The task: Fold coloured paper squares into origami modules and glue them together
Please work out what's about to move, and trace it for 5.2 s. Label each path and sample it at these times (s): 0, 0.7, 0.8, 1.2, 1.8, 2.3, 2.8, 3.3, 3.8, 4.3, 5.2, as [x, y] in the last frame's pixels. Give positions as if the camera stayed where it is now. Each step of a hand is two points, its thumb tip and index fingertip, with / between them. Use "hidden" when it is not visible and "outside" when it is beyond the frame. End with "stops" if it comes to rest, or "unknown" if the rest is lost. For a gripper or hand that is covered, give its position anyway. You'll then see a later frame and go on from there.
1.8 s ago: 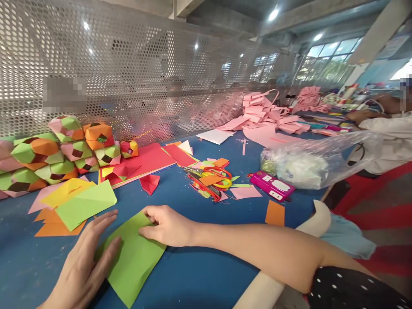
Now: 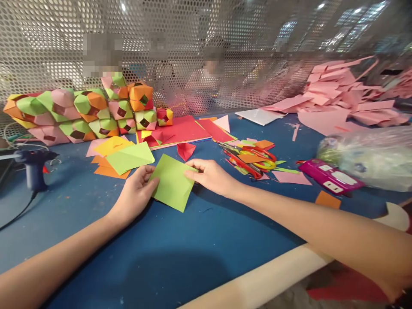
green paper square: [173, 182] [189, 200] [185, 201] [185, 202] [189, 202] [189, 201] [189, 201] [190, 201] [190, 201] [193, 198] [196, 199]
left hand: [162, 178]/[160, 174] [167, 193]/[174, 183] [165, 195]/[174, 186] [167, 195]/[172, 191] [166, 197]/[168, 198] [166, 197]/[169, 198] [166, 197]/[168, 198] [166, 196]/[168, 198] [162, 188]/[167, 187] [207, 237]/[200, 218] [194, 214]/[183, 218]
right hand: [184, 173]/[180, 173] [191, 190]/[191, 195] [193, 196]/[192, 202] [198, 203]/[193, 211] [204, 208]/[202, 214] [207, 208]/[205, 214] [208, 207]/[208, 215] [209, 208]/[207, 215] [211, 213]/[210, 219] [214, 220]/[207, 223] [220, 212]/[225, 222]

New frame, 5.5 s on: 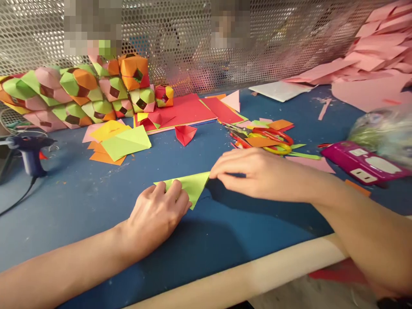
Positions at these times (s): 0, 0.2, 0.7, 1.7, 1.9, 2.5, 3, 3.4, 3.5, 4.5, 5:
green paper square: [190, 186] [191, 187] [189, 180] [188, 187] [189, 189] [187, 188] [187, 184] [191, 184] [191, 184] [181, 174] [180, 168]
left hand: [185, 201]/[178, 204] [183, 202]/[178, 206] [172, 205]/[180, 202] [186, 205]/[184, 196] [185, 206]/[178, 206] [184, 205]/[179, 198] [177, 197]/[181, 189] [177, 199]/[191, 194] [176, 199]/[193, 195] [177, 187]/[165, 147] [172, 169]/[176, 176]
right hand: [222, 176]/[218, 187] [218, 167]/[210, 177] [195, 228]/[177, 190] [197, 177]/[196, 179] [200, 178]/[196, 177] [201, 178]/[198, 178] [204, 182]/[197, 178] [204, 181]/[198, 178] [204, 180]/[198, 179] [196, 178]/[195, 176] [190, 176]/[190, 172]

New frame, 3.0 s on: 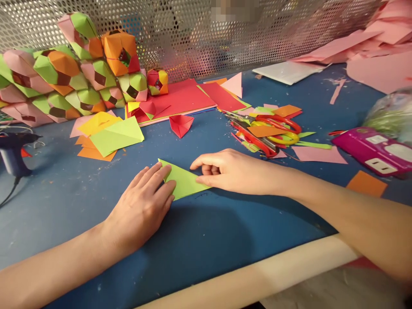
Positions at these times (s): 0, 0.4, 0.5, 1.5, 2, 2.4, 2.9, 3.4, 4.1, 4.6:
green paper square: [182, 181] [185, 180] [186, 180] [173, 171] [172, 165] [181, 173] [180, 172] [186, 177] [180, 172] [176, 163]
left hand: [169, 195]/[175, 186] [170, 197]/[186, 191] [169, 198]/[188, 192] [170, 186]/[153, 141] [161, 167]/[167, 173] [166, 173]/[167, 181] [164, 176]/[166, 177] [167, 176]/[166, 186] [166, 173]/[163, 181] [161, 169]/[159, 175]
right hand: [199, 178]/[192, 173] [200, 177]/[193, 174] [200, 176]/[193, 175] [190, 175]/[189, 172] [182, 173]/[183, 169] [183, 162]/[185, 164] [186, 161]/[187, 161] [189, 150]/[195, 156] [187, 148]/[188, 164] [177, 188]/[188, 195]

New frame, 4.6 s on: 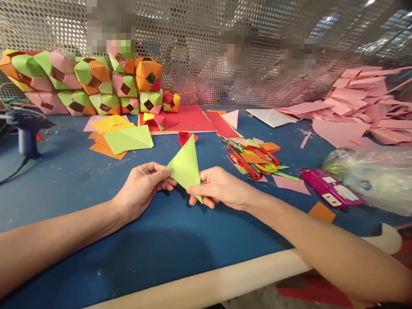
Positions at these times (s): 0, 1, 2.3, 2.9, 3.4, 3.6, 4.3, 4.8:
green paper square: [187, 168] [189, 170] [172, 187] [174, 179] [175, 183] [173, 185] [166, 187] [169, 187]
left hand: [174, 171]/[170, 176] [175, 171]/[171, 175] [162, 172]/[161, 178] [177, 203]/[178, 210] [175, 220]/[187, 221] [173, 237]/[182, 234] [171, 243]/[182, 236] [173, 198]/[170, 169]
right hand: [185, 189]/[191, 198] [190, 178]/[188, 179] [182, 198]/[173, 191] [193, 194]/[178, 191] [205, 183]/[186, 180] [207, 181]/[187, 181] [211, 171]/[200, 173] [203, 172]/[193, 169]

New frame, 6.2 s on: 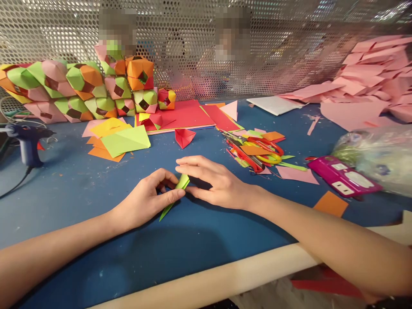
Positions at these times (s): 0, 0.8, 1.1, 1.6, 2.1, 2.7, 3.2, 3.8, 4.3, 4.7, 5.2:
green paper square: [180, 188] [176, 186] [176, 185] [175, 179] [181, 180] [187, 182] [178, 191] [174, 192] stops
left hand: [184, 191]/[180, 189] [182, 185]/[178, 186] [181, 185]/[179, 185] [165, 176]/[162, 159] [168, 179]/[168, 164] [160, 178]/[167, 169] [155, 176]/[161, 177] [152, 175]/[162, 180] stops
right hand: [189, 187]/[176, 173] [188, 179]/[180, 171] [187, 186]/[182, 178] [199, 172]/[196, 176] [189, 173]/[185, 160] [191, 175]/[194, 174] [191, 187]/[179, 186] [188, 198]/[181, 199] [189, 200]/[182, 201] stops

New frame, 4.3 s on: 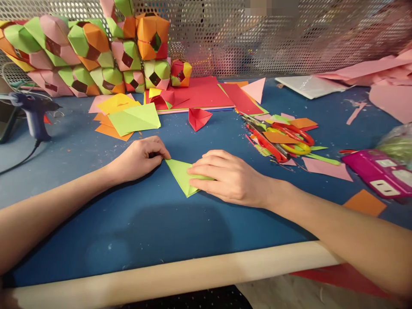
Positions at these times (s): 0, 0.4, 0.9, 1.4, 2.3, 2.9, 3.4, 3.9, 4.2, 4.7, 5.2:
green paper square: [183, 176] [184, 176] [184, 176] [183, 176] [187, 170] [194, 179] stops
left hand: [161, 156]/[170, 161] [161, 157]/[171, 161] [161, 157]/[170, 161] [165, 153]/[170, 156] [189, 193]/[188, 198] [186, 187]/[183, 190] [191, 187]/[175, 184] [188, 186]/[180, 177] [186, 187]/[187, 178] stops
right hand: [200, 184]/[191, 185] [200, 185]/[193, 186] [201, 184]/[192, 186] [205, 189]/[192, 188] [203, 193]/[193, 190] [207, 179]/[194, 178] [236, 179]/[242, 193] [229, 157]/[216, 163] [212, 170]/[191, 163] [244, 170]/[236, 178] [218, 171]/[208, 161]

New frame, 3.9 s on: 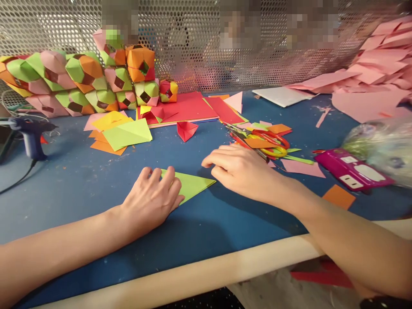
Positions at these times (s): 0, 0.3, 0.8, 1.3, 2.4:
green paper square: [189, 185] [188, 186] [188, 184] [188, 187] [183, 150]
left hand: [180, 194]/[172, 187] [178, 196]/[180, 187] [181, 195]/[178, 186] [178, 194]/[179, 184] [168, 162]/[169, 167]
right hand: [214, 166]/[204, 171] [201, 179]/[182, 173] [229, 177]/[223, 184] [207, 178]/[197, 170] [191, 161]/[199, 168]

